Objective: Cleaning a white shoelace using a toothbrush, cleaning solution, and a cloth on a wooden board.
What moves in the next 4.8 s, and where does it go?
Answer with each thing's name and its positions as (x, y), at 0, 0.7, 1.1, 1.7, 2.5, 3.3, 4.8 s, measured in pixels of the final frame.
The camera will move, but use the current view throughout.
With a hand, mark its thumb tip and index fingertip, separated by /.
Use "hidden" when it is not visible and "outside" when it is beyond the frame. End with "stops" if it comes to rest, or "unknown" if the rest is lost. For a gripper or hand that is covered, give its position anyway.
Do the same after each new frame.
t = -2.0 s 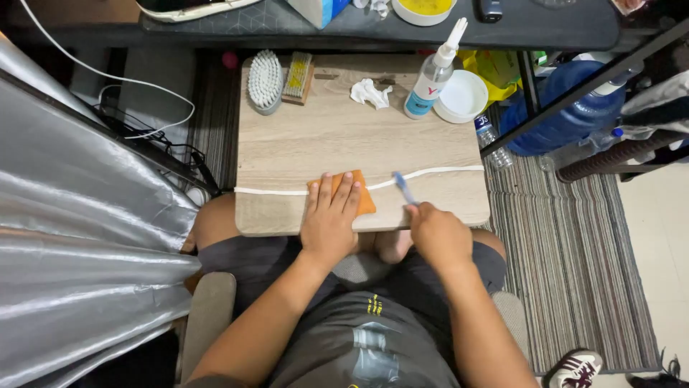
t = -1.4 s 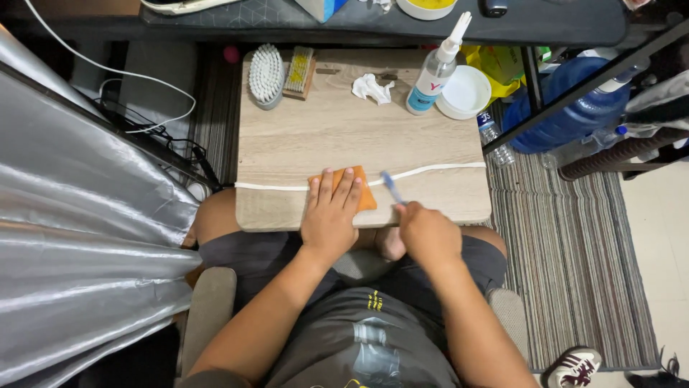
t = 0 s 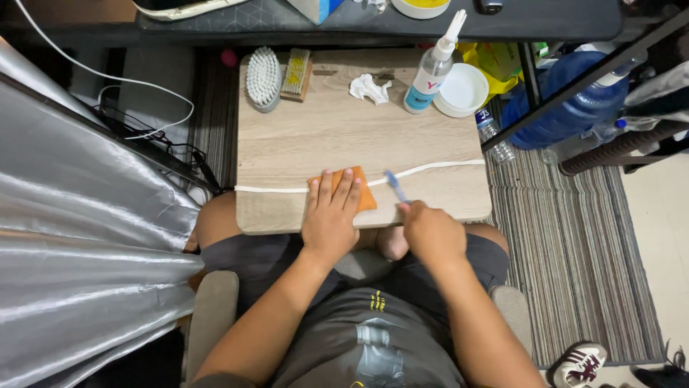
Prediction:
blue toothbrush: (406, 203) (410, 200) (390, 209) (409, 201) (415, 161) (364, 122) (364, 122)
orange cloth: (344, 190) (344, 190) (344, 190) (344, 190) (344, 190) (344, 190) (451, 156)
left hand: (348, 221)/(358, 180) (348, 218)/(359, 180) (347, 220)/(359, 180) (348, 218)/(360, 181) (353, 228)/(359, 180) (298, 194)/(298, 182) (309, 214)/(307, 184)
right hand: (404, 205)/(418, 220) (407, 202)/(422, 216) (390, 213)/(403, 227) (407, 206)/(420, 220) (410, 164)/(424, 173) (356, 144)/(358, 134) (439, 171)/(437, 157)

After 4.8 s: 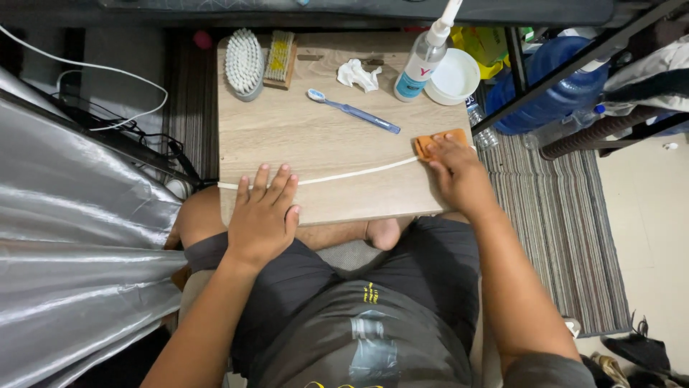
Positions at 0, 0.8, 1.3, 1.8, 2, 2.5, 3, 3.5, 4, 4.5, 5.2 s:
orange cloth: (441, 145) (359, 174) (421, 160) (356, 166) (354, 169) (434, 155) (467, 148) (481, 236) (451, 229) (394, 202) (420, 167)
white shoelace: (347, 176) (347, 176) (347, 176) (347, 176) (347, 176) (347, 176) (347, 176) (371, 179) (365, 178) (407, 156) (437, 143)
left hand: (298, 210)/(295, 178) (327, 215)/(333, 183) (322, 208)/(331, 182) (321, 208)/(332, 185) (327, 211)/(331, 184) (323, 209)/(331, 184) (323, 207)/(331, 185) (315, 204)/(315, 183) (301, 200)/(302, 193) (331, 145)/(334, 136) (343, 142)/(350, 133)
right hand: (429, 161)/(427, 147) (351, 197)/(345, 182) (416, 178)/(408, 164) (355, 184)/(343, 172) (347, 188)/(340, 182) (434, 166)/(422, 166) (474, 152)/(464, 148) (504, 203)/(476, 207) (454, 222)/(458, 208) (392, 212)/(381, 217) (403, 175)/(399, 154)

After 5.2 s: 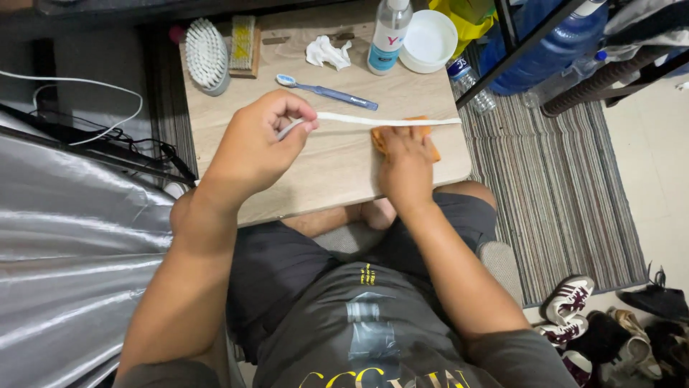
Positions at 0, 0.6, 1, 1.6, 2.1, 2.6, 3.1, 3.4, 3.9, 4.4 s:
orange cloth: (405, 140) (302, 204) (322, 199) (339, 158) (409, 133) (308, 169) (350, 152) (415, 134) (310, 167) (344, 153)
white shoelace: (327, 116) (327, 151) (322, 152) (315, 152) (322, 149) (342, 147) (325, 151) (325, 149) (356, 146) (323, 154)
left hand: (306, 125)/(313, 115) (291, 167)/(290, 162) (295, 165)/(285, 171) (292, 163)/(281, 174) (292, 162)/(279, 174) (291, 164)/(281, 173) (293, 164)/(282, 172) (293, 164)/(281, 173) (295, 167)/(281, 174) (282, 169)/(281, 174)
right hand: (387, 150)/(379, 129) (288, 229)/(296, 208) (330, 211)/(324, 188) (346, 180)/(339, 153) (416, 153)/(412, 130) (319, 187)/(307, 159) (355, 168)/(354, 147) (420, 152)/(420, 132) (317, 183)/(312, 163) (349, 168)/(349, 155)

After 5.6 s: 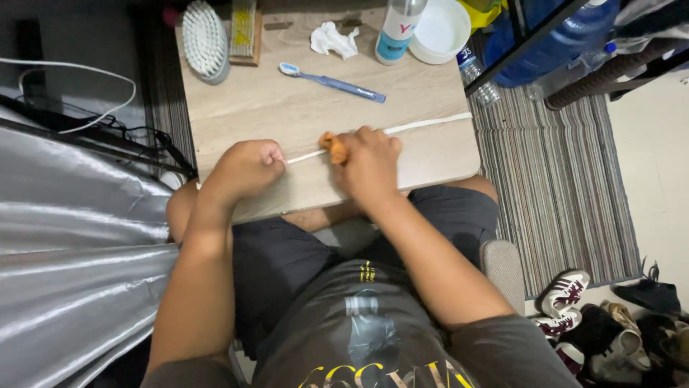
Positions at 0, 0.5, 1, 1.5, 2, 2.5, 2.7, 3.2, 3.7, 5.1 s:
orange cloth: (335, 148) (422, 122) (304, 161) (391, 129) (407, 166) (332, 233) (302, 254) (345, 195) (349, 183) (265, 177)
white shoelace: (320, 152) (337, 151) (366, 139) (334, 148) (334, 148) (337, 151) (337, 151) (361, 146) (369, 148) (400, 133)
left hand: (285, 169)/(280, 173) (286, 167)/(278, 174) (284, 168)/(276, 173) (283, 166)/(272, 173) (288, 169)/(278, 169) (324, 236)/(314, 231) (290, 235)/(299, 223) (358, 161)/(355, 145) (356, 152)/(353, 151) (275, 145)/(281, 151)
right hand: (339, 166)/(338, 147) (425, 133)/(427, 123) (308, 180)/(312, 157) (394, 142)/(398, 136) (403, 157)/(406, 151) (359, 206)/(352, 190) (472, 134)/(465, 135) (469, 116)/(458, 119) (490, 123)/(487, 128) (517, 123)/(512, 130)

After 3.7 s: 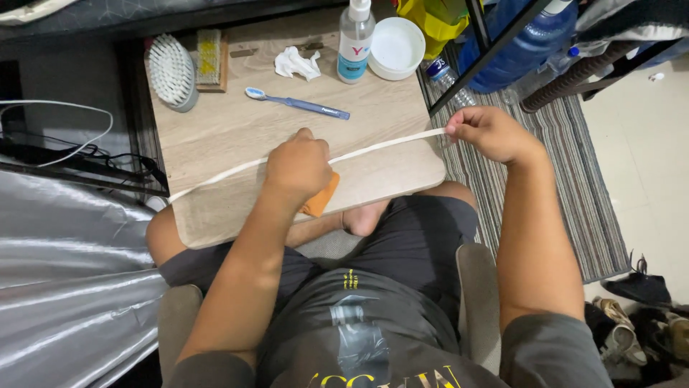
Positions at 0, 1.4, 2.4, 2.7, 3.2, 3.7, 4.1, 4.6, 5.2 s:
orange cloth: (320, 195) (229, 195) (281, 202) (278, 200) (218, 177) (329, 233) (284, 175) (323, 159) (330, 181)
white shoelace: (333, 161) (346, 146) (300, 171) (292, 166) stops
left hand: (323, 164)/(322, 164) (238, 164)/(245, 169) (283, 174)/(294, 180) (288, 168)/(283, 159) (227, 167)/(209, 154) (302, 217)/(289, 200) (277, 231)/(257, 183) (266, 221)/(257, 181) (265, 225)/(256, 181)
right hand: (449, 129)/(447, 134) (472, 128)/(468, 135) (462, 128)/(466, 122) (362, 175)/(366, 147) (369, 173)/(380, 142) (323, 240)/(325, 222) (266, 190)/(261, 175) (308, 172)/(309, 161) (345, 196)/(327, 172)

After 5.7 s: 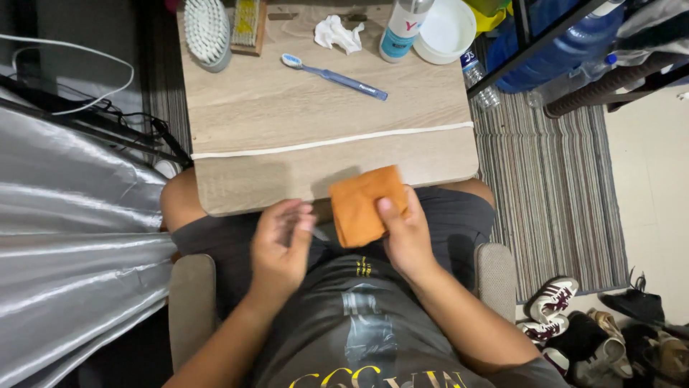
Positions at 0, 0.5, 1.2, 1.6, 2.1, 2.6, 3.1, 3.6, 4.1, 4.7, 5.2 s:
orange cloth: (367, 206) (334, 183) (332, 153) (328, 159) (343, 135) (333, 132) (327, 135) stops
left hand: (308, 221)/(297, 198) (334, 178)/(331, 141) (336, 128)/(337, 113) (336, 132)/(336, 118) (343, 111)/(349, 95) (340, 119)/(331, 84) (352, 173)/(349, 124) (247, 156)/(244, 152) (276, 147)/(275, 133) (354, 164)/(352, 128) (356, 172)/(345, 125)
right hand: (385, 199)/(388, 193) (423, 159)/(419, 145) (400, 174)/(410, 146) (369, 173)/(380, 141) (406, 162)/(411, 135) (403, 162)/(418, 134) (357, 181)/(356, 148) (332, 177)/(320, 148) (333, 178)/(319, 151) (366, 166)/(373, 133) (366, 167)/(380, 132)

